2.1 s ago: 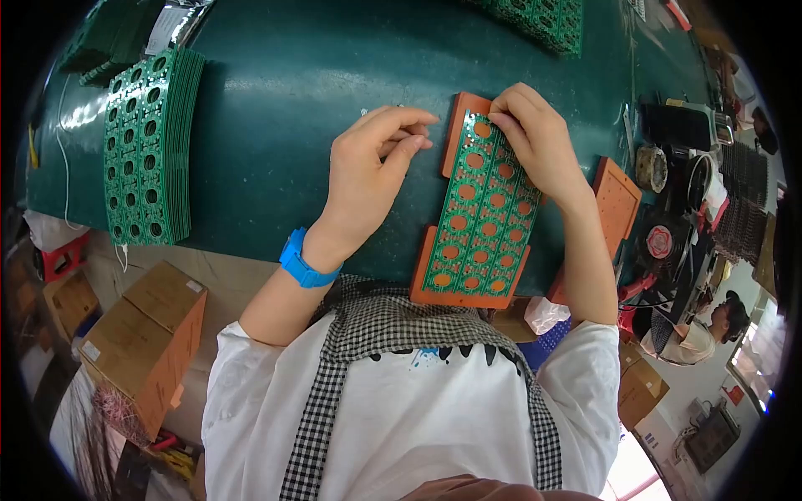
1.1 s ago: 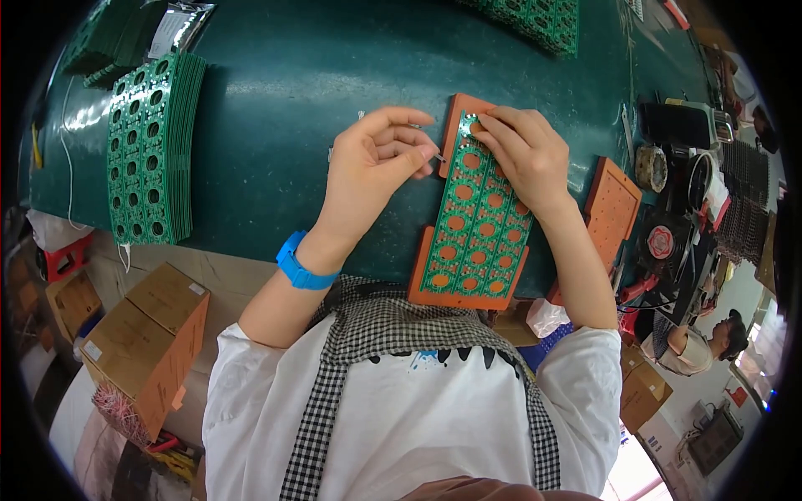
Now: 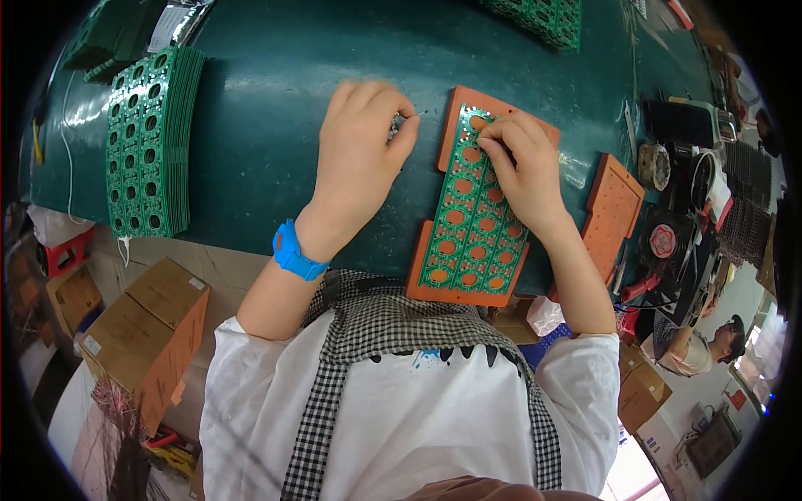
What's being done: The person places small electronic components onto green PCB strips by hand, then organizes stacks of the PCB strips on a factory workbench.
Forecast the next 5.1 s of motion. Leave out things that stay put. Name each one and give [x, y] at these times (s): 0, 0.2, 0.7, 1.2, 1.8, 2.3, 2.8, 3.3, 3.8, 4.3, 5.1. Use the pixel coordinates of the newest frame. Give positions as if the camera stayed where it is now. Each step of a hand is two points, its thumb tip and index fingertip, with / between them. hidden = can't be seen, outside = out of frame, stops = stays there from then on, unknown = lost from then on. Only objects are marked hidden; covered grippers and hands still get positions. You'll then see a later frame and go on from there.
small grey and black component: hidden [442, 141] [444, 186] [441, 171] [439, 177] [439, 181] [439, 181] [447, 196] [455, 212] [453, 217] [466, 194]
left hand: [408, 122]/[407, 115] [433, 144]/[433, 127] [452, 169]/[456, 143] [435, 150]/[432, 126] [431, 166]/[430, 150] [433, 170]/[434, 156] [433, 170]/[434, 156] [443, 179]/[445, 163] [454, 192]/[454, 173] [454, 201]/[459, 185] [431, 182]/[437, 163]
right hand: [485, 142]/[488, 136] [483, 156]/[484, 138] [489, 160]/[485, 158] [468, 190]/[473, 175] [482, 171]/[489, 164] [481, 169]/[487, 162] [479, 167]/[489, 162] [472, 179]/[480, 174] [455, 225]/[463, 218] [462, 226]/[463, 215] [467, 199]/[475, 194]

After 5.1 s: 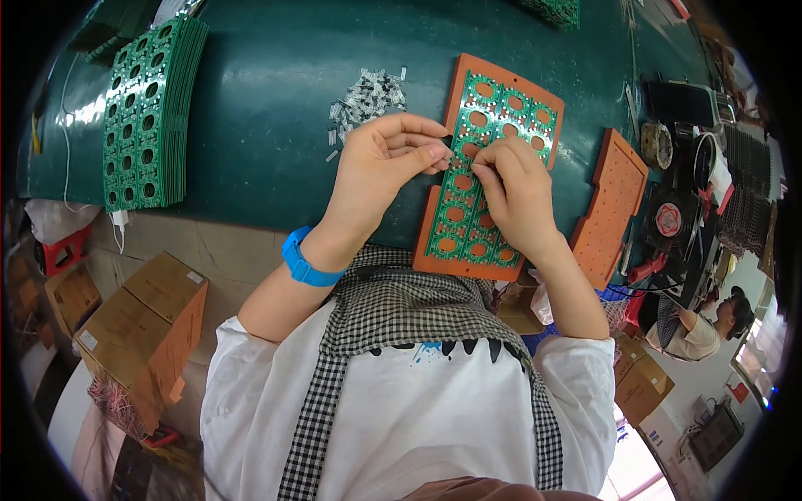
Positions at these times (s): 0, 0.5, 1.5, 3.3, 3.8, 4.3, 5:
orange jig with green PCB panel: [490, 167] [490, 167] [490, 167] [490, 167] [490, 167] [490, 167] [492, 145]
small grey and black component: [447, 160] [459, 195] [466, 195] hidden hidden hidden hidden
left hand: [438, 147]/[443, 130] [453, 177]/[456, 160] [409, 172]/[434, 119] [396, 137]/[386, 113] [435, 245]/[465, 179] [364, 136]/[340, 93] [401, 123]/[395, 100]
right hand: [474, 169]/[482, 164] [465, 201]/[471, 187] [472, 198]/[477, 193] [462, 228]/[468, 224] [457, 230]/[465, 226] [459, 238]/[462, 230] unknown

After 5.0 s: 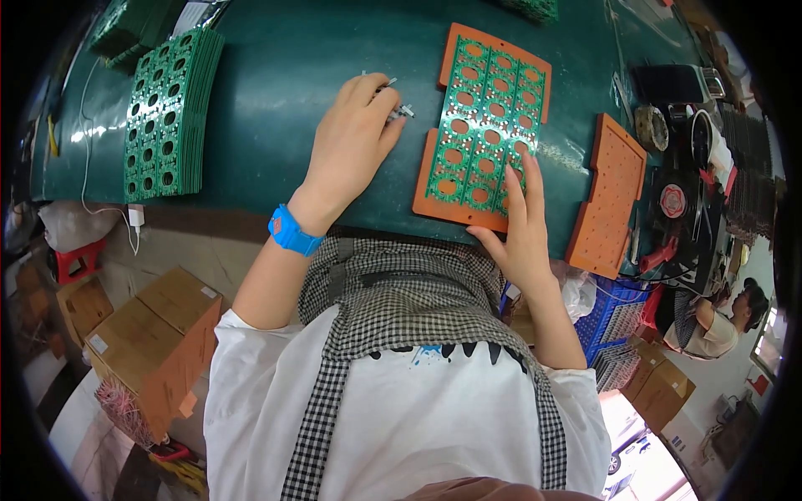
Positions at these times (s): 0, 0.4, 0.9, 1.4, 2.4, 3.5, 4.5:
small grey and black component: hidden [400, 123] [461, 179] [488, 180] hidden hidden hidden
small grey and black component: hidden hidden hidden hidden [468, 187] [496, 155] hidden
small grey and black component: hidden hidden hidden hidden hidden [406, 111] [461, 170]
left hand: [399, 122]/[392, 101] [389, 132]/[383, 130] [452, 177]/[462, 142] [405, 114]/[403, 107] [455, 179]/[468, 156] [393, 106]/[397, 96] [448, 158]/[459, 137]

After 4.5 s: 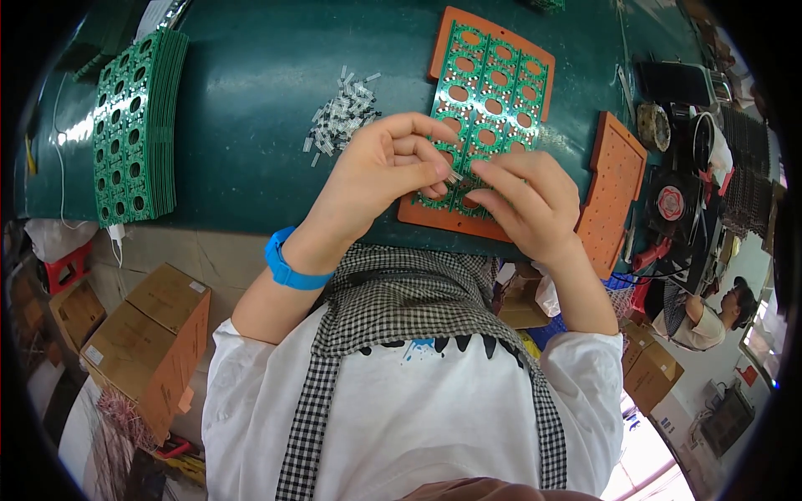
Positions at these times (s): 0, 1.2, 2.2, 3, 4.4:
small grey and black component: [455, 177] [500, 118] hidden hidden hidden
left hand: [442, 164]/[454, 139] [427, 143]/[432, 122] [448, 153]/[460, 122] [409, 100]/[440, 80] [471, 167]/[466, 169]
right hand: [479, 189]/[482, 166] [505, 123]/[512, 121] [510, 103]/[514, 102] [501, 107]/[507, 98] [480, 185]/[484, 163]

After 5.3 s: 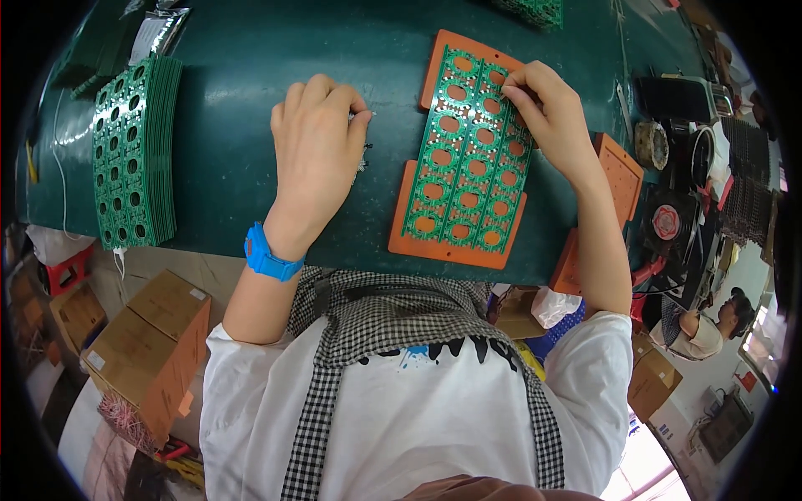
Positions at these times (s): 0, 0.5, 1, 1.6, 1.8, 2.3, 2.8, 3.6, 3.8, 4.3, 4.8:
orange jig with green PCB panel: [475, 149] [475, 149] [475, 149] [464, 192] stops
small grey and black component: hidden hidden [372, 114] [444, 198] [449, 200] [505, 108] hidden hidden hidden hidden hidden
small grey and black component: hidden hidden hidden hidden hidden hidden [413, 151] [536, 128] [533, 125] hidden hidden
left hand: [362, 117]/[354, 109] [363, 100]/[365, 91] [362, 108]/[364, 92] [433, 182]/[437, 148] [442, 186]/[444, 157] [364, 151]/[360, 140] [406, 156]/[412, 136] [436, 179]/[446, 164] [439, 181]/[447, 171] [447, 193]/[451, 185] [474, 252]/[475, 254]
right hand: [511, 89]/[512, 85] [509, 92]/[512, 87] [510, 90]/[515, 65] [452, 207]/[454, 189] [457, 205]/[462, 195] [511, 109]/[514, 108] [510, 121]/[510, 108] [544, 126]/[544, 125] [540, 125]/[541, 123] [535, 138]/[537, 124] [487, 247]/[487, 235]

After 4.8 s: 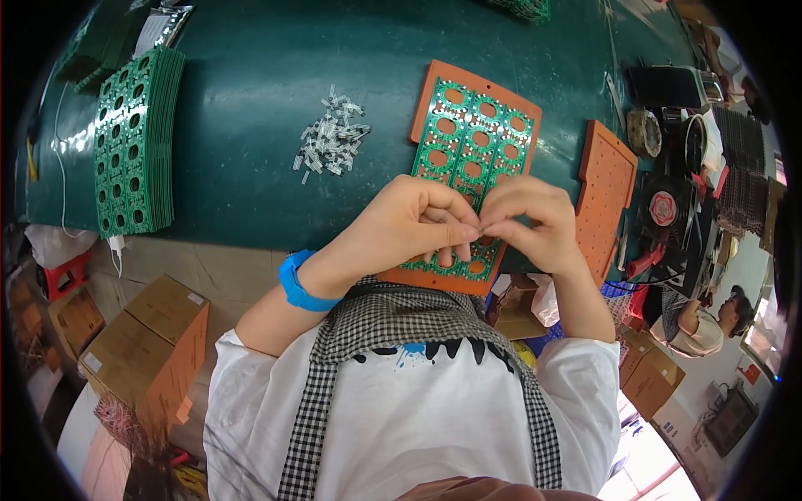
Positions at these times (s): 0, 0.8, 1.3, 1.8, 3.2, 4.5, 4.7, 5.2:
left hand: [471, 234]/[472, 238] [454, 196]/[466, 185] [465, 234]/[479, 190] [362, 135]/[356, 128] [436, 182]/[445, 173] [451, 212]/[458, 180] stops
right hand: [484, 230]/[484, 217] [521, 153]/[522, 139] [482, 234]/[482, 222] [513, 169]/[519, 166] [508, 199]/[512, 194] [516, 201]/[518, 193] [510, 198]/[513, 193] [507, 199]/[510, 193]

